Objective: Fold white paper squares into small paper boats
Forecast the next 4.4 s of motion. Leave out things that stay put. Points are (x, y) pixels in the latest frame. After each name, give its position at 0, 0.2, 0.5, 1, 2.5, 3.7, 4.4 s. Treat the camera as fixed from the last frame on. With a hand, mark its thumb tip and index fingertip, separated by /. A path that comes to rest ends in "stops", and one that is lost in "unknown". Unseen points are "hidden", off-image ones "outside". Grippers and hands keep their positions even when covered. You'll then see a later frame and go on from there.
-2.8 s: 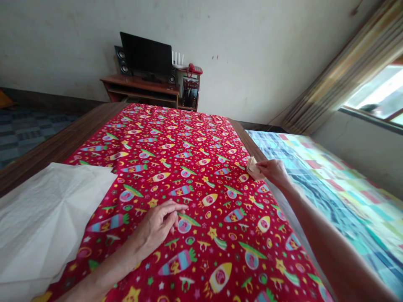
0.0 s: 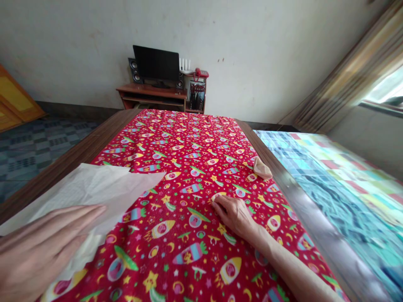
creased white paper square: hidden (169, 196) (188, 196) (192, 203) (194, 195) stops
right hand: (214, 204)/(217, 211) (217, 204)/(216, 207) (216, 213)/(206, 201) (216, 217)/(203, 213) (214, 199)/(217, 208) (213, 198)/(218, 205) (213, 198)/(216, 201)

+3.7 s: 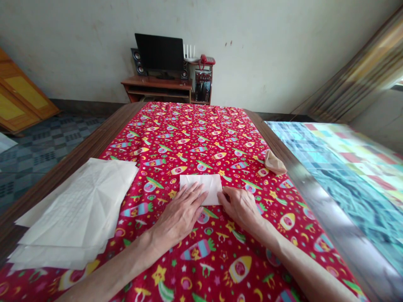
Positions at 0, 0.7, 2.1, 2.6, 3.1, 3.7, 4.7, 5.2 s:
creased white paper square: (201, 189) (201, 189) (200, 187) (202, 189) (200, 190) (201, 187) (204, 208) (204, 198)
left hand: (201, 208)/(209, 193) (205, 215)/(216, 201) (200, 205)/(201, 203) (198, 200)/(200, 181) (185, 207)/(186, 184) (191, 206)/(194, 197) (185, 216)/(199, 216) (192, 200)/(188, 206)
right hand: (221, 193)/(226, 201) (221, 194)/(224, 196) (208, 197)/(210, 202) (211, 197)/(209, 179) (219, 198)/(216, 183) (202, 208)/(197, 204) (223, 220)/(218, 220) (219, 206)/(226, 219)

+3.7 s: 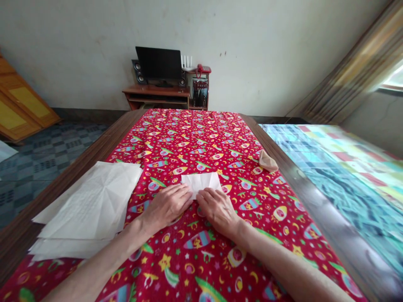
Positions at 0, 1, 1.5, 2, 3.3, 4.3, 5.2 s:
creased white paper square: (200, 185) (204, 204) (204, 195) stops
left hand: (192, 202)/(195, 194) (187, 211)/(199, 210) (193, 197)/(190, 203) (194, 193)/(188, 198) (209, 215)/(216, 198) (189, 217)/(199, 203) (200, 207)/(206, 192)
right hand: (202, 203)/(197, 200) (222, 214)/(217, 214) (218, 201)/(225, 213) (218, 197)/(224, 206) (219, 195)/(223, 204) (219, 227)/(212, 205) (212, 209)/(209, 191)

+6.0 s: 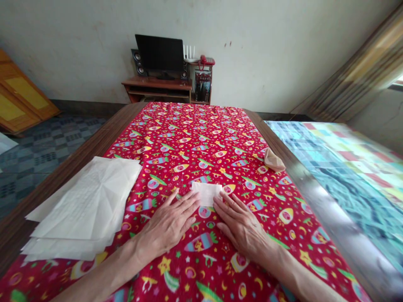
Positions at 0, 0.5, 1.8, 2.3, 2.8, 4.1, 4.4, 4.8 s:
left hand: (195, 218)/(205, 204) (188, 215)/(196, 202) (196, 211)/(203, 205) (197, 212)/(199, 213) (194, 202)/(189, 210) (193, 201)/(188, 207) (194, 203)/(199, 193) (196, 219)/(208, 206)
right hand: (220, 222)/(212, 203) (226, 198)/(227, 202) (213, 210)/(213, 214) (213, 210)/(211, 211) (215, 221)/(208, 215) (215, 215)/(210, 210) stops

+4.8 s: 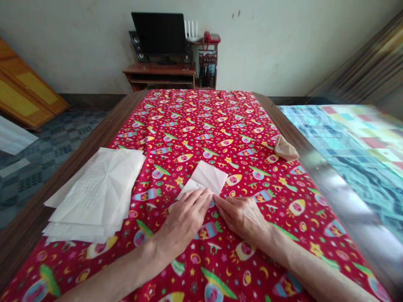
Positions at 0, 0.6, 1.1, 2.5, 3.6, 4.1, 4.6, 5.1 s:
creased white paper square: (205, 182) (204, 182) (204, 183) (211, 191) (205, 186) (205, 186) (210, 186) (211, 188)
left hand: (200, 209)/(213, 196) (191, 215)/(202, 201) (184, 219)/(195, 203) (185, 211)/(208, 199) (190, 214)/(209, 204) (191, 214)/(209, 204) (189, 215)/(208, 205) (185, 217)/(208, 207)
right hand: (220, 205)/(216, 203) (219, 204)/(216, 202) (218, 204)/(215, 200) (221, 216)/(214, 216) (212, 193)/(217, 196) (212, 191)/(217, 194) (210, 228)/(203, 206) (229, 224)/(220, 204)

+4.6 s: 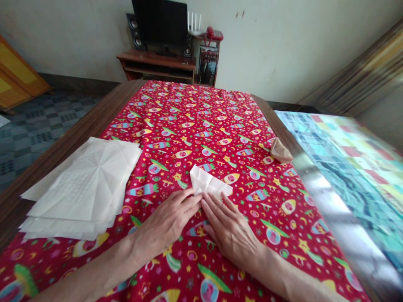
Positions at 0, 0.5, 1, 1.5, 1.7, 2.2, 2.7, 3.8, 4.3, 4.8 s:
left hand: (186, 212)/(205, 203) (182, 214)/(206, 204) (202, 222)/(211, 200) (199, 220)/(211, 201) (203, 200)/(206, 199) (202, 190)/(207, 171) (203, 191)/(206, 172) (202, 191)/(208, 172) (202, 189)/(203, 173) (197, 179)/(191, 180)
right hand: (208, 225)/(201, 203) (225, 222)/(217, 202) (220, 217)/(216, 202) (225, 209)/(219, 202) (223, 195)/(226, 193) (224, 193)/(229, 189) (228, 191)/(227, 181) (226, 192)/(228, 195) (226, 194)/(228, 195) (226, 182)/(225, 184)

